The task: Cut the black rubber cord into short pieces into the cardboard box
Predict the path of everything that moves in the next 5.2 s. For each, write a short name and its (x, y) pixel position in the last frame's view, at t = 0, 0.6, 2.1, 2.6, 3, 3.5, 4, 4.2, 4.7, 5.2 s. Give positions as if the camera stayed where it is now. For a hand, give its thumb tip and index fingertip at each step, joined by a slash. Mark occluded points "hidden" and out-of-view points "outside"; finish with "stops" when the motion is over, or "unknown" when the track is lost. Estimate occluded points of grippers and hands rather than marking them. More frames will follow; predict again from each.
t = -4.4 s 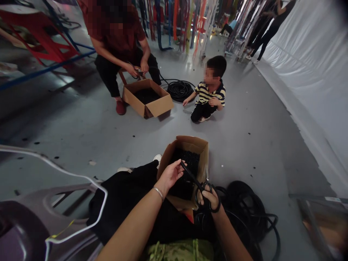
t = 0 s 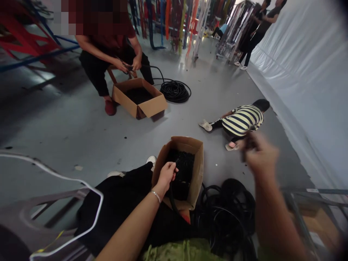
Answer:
black-handled scissors: (247, 144) (191, 184) (184, 188) (182, 192) (182, 198) (183, 195) (184, 183) (186, 183) (188, 184) (188, 182)
long black rubber cord: (228, 216) (233, 216) (233, 208) (232, 204) (233, 201) (234, 203) (234, 216) (233, 215) (233, 215) (234, 212)
left hand: (177, 163)/(176, 167) (178, 162)/(176, 164) (178, 168)/(177, 170) (173, 171)/(174, 173) (175, 176)/(176, 177) (177, 175)/(177, 179) (177, 164)/(176, 167) (179, 165)/(177, 167) (181, 164)/(177, 170) (182, 169)/(179, 173)
right hand: (237, 142)/(238, 136) (187, 185)/(188, 188) (178, 187)/(181, 195) (175, 188)/(177, 197) (176, 194)/(177, 203) (177, 196)/(181, 204) (181, 185)/(184, 191) (183, 185)/(187, 191) (184, 185)/(184, 190) (186, 181)/(182, 185)

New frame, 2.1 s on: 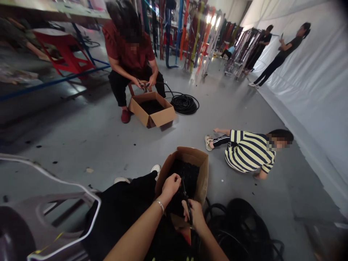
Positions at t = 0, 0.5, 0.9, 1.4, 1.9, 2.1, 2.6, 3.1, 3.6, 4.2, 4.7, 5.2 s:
black-handled scissors: (187, 202) (184, 206) (184, 213) (185, 210) (188, 196) (189, 196) (191, 198) (192, 195) (189, 203) (184, 209) (188, 209) (185, 204)
long black rubber cord: (240, 232) (239, 228) (240, 224) (241, 227) (241, 243) (240, 241) (239, 240) (241, 237) (241, 239) (241, 229) (246, 237) (244, 238)
left hand: (182, 179)/(181, 181) (177, 182)/(178, 184) (179, 187)/(179, 188) (180, 187)/(181, 190) (182, 175)/(180, 177) (184, 176)/(182, 178) (186, 175)/(181, 181) (186, 181)/(183, 184) (185, 183)/(182, 187) (177, 173)/(181, 178) (173, 169)/(174, 171) (181, 171)/(182, 173)
right hand: (181, 199)/(184, 210) (178, 201)/(179, 211) (178, 207)/(179, 218) (179, 210)/(182, 220) (184, 198)/(187, 205) (186, 198)/(189, 205) (187, 198)/(187, 204) (190, 194)/(185, 198) (183, 199)/(184, 207) (179, 208)/(178, 216) (183, 213)/(180, 211) (177, 209)/(176, 207)

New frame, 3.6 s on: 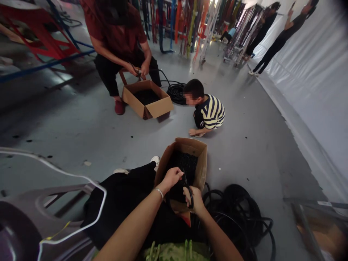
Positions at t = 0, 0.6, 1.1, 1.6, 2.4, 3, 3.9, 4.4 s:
black-handled scissors: (188, 190) (184, 196) (187, 195) (184, 191) (197, 185) (198, 183) (187, 185) (188, 185)
long black rubber cord: (237, 219) (237, 211) (241, 218) (239, 218) (246, 218) (245, 216) (238, 222) (239, 222)
left hand: (184, 173)/(181, 176) (176, 163)/(180, 167) (172, 160)/(173, 161) (179, 161)/(181, 163) (177, 163)/(178, 163) (175, 162)/(174, 158) (181, 165)/(181, 166) (183, 165)/(181, 167)
right hand: (182, 187)/(184, 194) (179, 195)/(178, 202) (182, 199)/(180, 198) (177, 196)/(176, 194) (201, 191)/(201, 187) (202, 190)/(203, 185) (183, 185)/(184, 189) (184, 184)/(185, 192)

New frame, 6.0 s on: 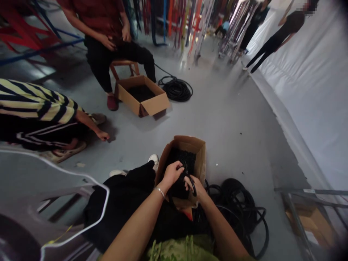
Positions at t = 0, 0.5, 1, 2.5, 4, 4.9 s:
black-handled scissors: (190, 181) (188, 188) (190, 187) (193, 184) stops
right hand: (185, 176)/(185, 181) (182, 183)/(184, 192) (183, 183)/(184, 189) (188, 184)/(190, 191) (187, 187)/(193, 195) (188, 184)/(189, 191)

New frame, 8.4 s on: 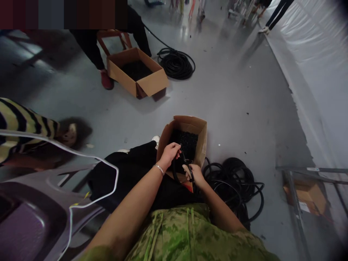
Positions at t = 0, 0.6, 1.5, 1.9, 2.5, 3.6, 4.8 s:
black-handled scissors: (188, 168) (194, 163) stops
right hand: (183, 165)/(185, 172) (189, 162)/(190, 165) (190, 164)/(190, 166) stops

